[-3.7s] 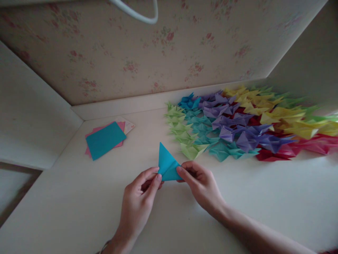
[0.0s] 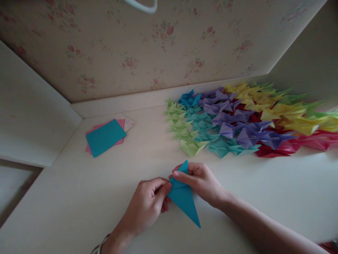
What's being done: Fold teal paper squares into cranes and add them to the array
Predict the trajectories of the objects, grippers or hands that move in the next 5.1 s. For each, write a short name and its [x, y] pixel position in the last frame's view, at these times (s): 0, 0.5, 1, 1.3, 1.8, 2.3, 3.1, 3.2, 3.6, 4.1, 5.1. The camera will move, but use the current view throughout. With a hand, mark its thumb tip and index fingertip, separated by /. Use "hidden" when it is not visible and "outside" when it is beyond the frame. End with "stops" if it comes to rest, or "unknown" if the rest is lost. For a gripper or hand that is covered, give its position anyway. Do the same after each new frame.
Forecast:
folded teal origami paper: [183, 193] [181, 189] [168, 177] [171, 177] [169, 189] [169, 189] [172, 187] [171, 184] [174, 185] [181, 191] [185, 192]
left hand: [173, 184]/[171, 200] [170, 180]/[168, 197] [161, 172]/[158, 167] [172, 183]/[169, 178] [176, 190]/[169, 183] [176, 190]/[169, 183] [170, 184]/[167, 181] [171, 184]/[167, 179] [176, 189]/[174, 177] [174, 190]/[173, 171] [170, 183]/[174, 175]
right hand: [173, 172]/[173, 178] [189, 149]/[185, 157] [177, 165]/[176, 179] [177, 168]/[175, 176] [171, 181]/[169, 175] [170, 181]/[169, 174] [179, 175]/[174, 162] [181, 177]/[177, 156] [180, 180]/[179, 153] [178, 180]/[178, 159] [179, 181]/[185, 153]

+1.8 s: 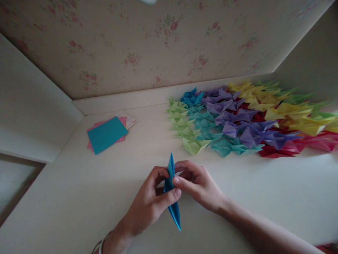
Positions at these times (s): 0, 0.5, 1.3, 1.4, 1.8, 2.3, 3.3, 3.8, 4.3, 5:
folded teal origami paper: [172, 187] [171, 187] [174, 185] [173, 183] [176, 183] [183, 189] [187, 190] [189, 196] [188, 199] [172, 189]
left hand: [178, 188]/[172, 182] [178, 188]/[171, 181] [172, 182]/[169, 179] [173, 182]/[169, 178] [178, 188]/[176, 176] [176, 188]/[175, 169] [173, 181]/[176, 173] [175, 183]/[176, 178] [173, 182]/[174, 184] [163, 169]/[164, 177]
right hand: [173, 179]/[171, 173] [173, 180]/[171, 172] [181, 173]/[176, 161] [183, 175]/[179, 154] [182, 178]/[181, 151] [180, 178]/[180, 157] [181, 179]/[187, 152] [178, 184]/[178, 168] [179, 188]/[175, 172] [172, 175]/[188, 187]

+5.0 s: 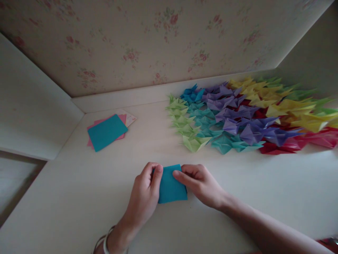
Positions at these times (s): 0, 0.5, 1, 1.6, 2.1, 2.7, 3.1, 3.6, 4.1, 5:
folded teal origami paper: [172, 185] [174, 183] [177, 194] [173, 172] [171, 169] [169, 168] [170, 167] [170, 167] [173, 171] [167, 174]
left hand: [162, 166]/[164, 173] [164, 165]/[167, 170] [172, 173]/[168, 188] [162, 168]/[160, 156] [165, 170]/[163, 162] [172, 182]/[162, 158] [175, 184]/[166, 159] [168, 173]/[166, 160] [172, 179]/[172, 164] [166, 178]/[171, 167]
right hand: [172, 171]/[187, 184] [178, 163]/[180, 177] [173, 171]/[175, 181] [182, 157]/[180, 163] [184, 167]/[176, 158] [180, 176]/[175, 153] [180, 176]/[174, 159] [180, 175]/[175, 155] [182, 171]/[176, 166] [176, 179]/[172, 169]

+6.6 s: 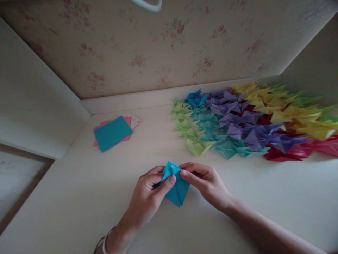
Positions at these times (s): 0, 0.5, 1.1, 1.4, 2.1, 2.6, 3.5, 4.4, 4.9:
folded teal origami paper: [177, 185] [178, 185] [184, 186] [188, 178] [184, 178] [184, 179] [186, 180] [183, 189] [183, 190]
left hand: [175, 177]/[178, 189] [177, 179]/[179, 190] [183, 185]/[184, 190] [183, 185]/[184, 196] [175, 176]/[168, 185] [176, 174]/[183, 171] [187, 192]/[185, 173] [171, 177]/[176, 178] [177, 178]/[177, 180]
right hand: [181, 172]/[177, 178] [179, 173]/[176, 177] [180, 169]/[180, 173] [184, 163]/[185, 165] [185, 163]/[184, 166] [185, 164]/[184, 166] [182, 167]/[183, 167] [178, 174]/[177, 177] [178, 175]/[176, 179]

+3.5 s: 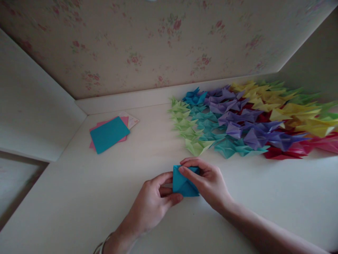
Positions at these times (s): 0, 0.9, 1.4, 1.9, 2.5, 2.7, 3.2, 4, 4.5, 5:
folded teal origami paper: [185, 182] [181, 191] [181, 192] [180, 193] [180, 190] [175, 189] [175, 190] [181, 181] [178, 189] [178, 193]
left hand: [185, 194]/[184, 175] [169, 179]/[174, 180] [175, 180]/[175, 181] [170, 177]/[172, 183] [169, 176]/[172, 175] [164, 172]/[166, 173] [170, 174]/[169, 174] [181, 189]/[184, 183] [178, 181]/[175, 183] [180, 184]/[176, 179]
right hand: [180, 168]/[181, 168] [176, 176]/[175, 179] [176, 177]/[174, 181] [175, 177]/[174, 181] [176, 173]/[175, 174] [177, 173]/[176, 177] [177, 173]/[176, 177] [184, 162]/[182, 165] [178, 172]/[177, 173] [179, 170]/[179, 172]

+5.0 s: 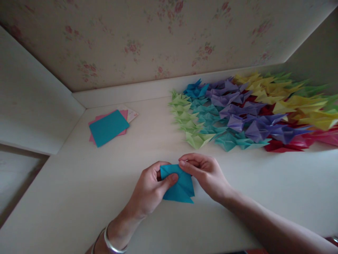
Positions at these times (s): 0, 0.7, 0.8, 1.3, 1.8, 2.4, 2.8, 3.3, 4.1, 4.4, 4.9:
folded teal origami paper: [178, 183] [181, 176] [172, 170] [174, 174] [179, 181] [180, 179] [176, 174] [177, 177] [178, 179] [175, 174] [175, 179]
left hand: [179, 175]/[176, 171] [165, 179]/[181, 172] [166, 173]/[172, 172] [173, 172]/[180, 175] [171, 182]/[178, 172] [172, 178]/[176, 174] [170, 174]/[174, 167] [173, 175]/[175, 168] [174, 175]/[178, 174] [170, 172]/[173, 174] [172, 174]/[173, 182]
right hand: [179, 162]/[179, 164] [182, 156]/[181, 166] [184, 157]/[183, 173] [183, 171]/[179, 176] [190, 169]/[188, 171] [187, 165]/[184, 170] [180, 169]/[178, 166] [177, 171]/[174, 174] [177, 172]/[174, 172] [179, 165]/[176, 168] [180, 165]/[174, 164]

